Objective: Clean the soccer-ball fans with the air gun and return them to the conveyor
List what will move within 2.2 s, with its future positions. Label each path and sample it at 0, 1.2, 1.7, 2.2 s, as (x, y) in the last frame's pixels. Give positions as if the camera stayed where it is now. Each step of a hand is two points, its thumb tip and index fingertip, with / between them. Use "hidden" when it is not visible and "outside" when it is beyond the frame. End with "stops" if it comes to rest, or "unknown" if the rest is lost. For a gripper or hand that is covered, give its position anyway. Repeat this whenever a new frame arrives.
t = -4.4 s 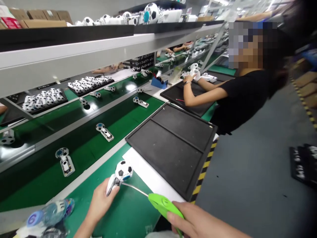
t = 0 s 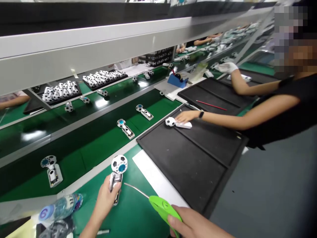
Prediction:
soccer-ball fan: (117, 175) (106, 160) (105, 132) (105, 132)
soccer-ball fan: (52, 171) (52, 171) (77, 147) (97, 174)
left hand: (119, 181)/(117, 178) (111, 157)/(111, 162) (84, 152)/(78, 156) (110, 169)/(109, 169)

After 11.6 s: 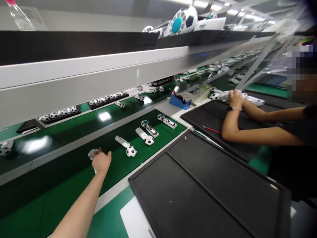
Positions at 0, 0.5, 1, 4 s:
soccer-ball fan: (95, 158) (93, 178) outside (106, 169)
left hand: (112, 151)/(104, 150) (97, 184)/(99, 177) outside outside

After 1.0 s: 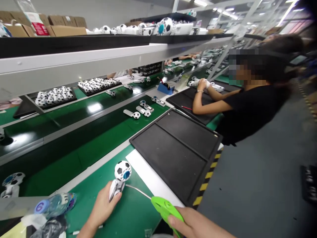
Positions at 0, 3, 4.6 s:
green air gun: (167, 210) (159, 216) hidden
soccer-ball fan: (120, 178) (122, 118) (122, 118)
soccer-ball fan: (12, 185) (112, 176) (105, 149)
left hand: (122, 190)/(120, 188) (112, 191)/(109, 185) (106, 149)/(106, 149)
right hand: (167, 215)/(175, 237) (159, 225)/outside unknown

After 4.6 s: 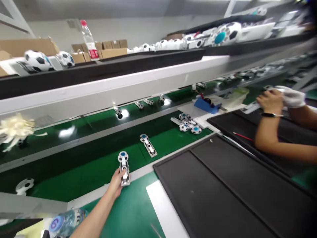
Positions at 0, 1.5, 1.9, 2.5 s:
soccer-ball fan: (124, 167) (137, 142) stops
soccer-ball fan: (24, 188) hidden hidden outside

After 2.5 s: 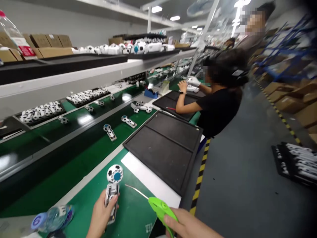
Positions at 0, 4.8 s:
green air gun: (162, 210) (158, 219)
soccer-ball fan: (113, 188) (122, 117)
right hand: (161, 217)/(163, 232) (159, 227)/outside

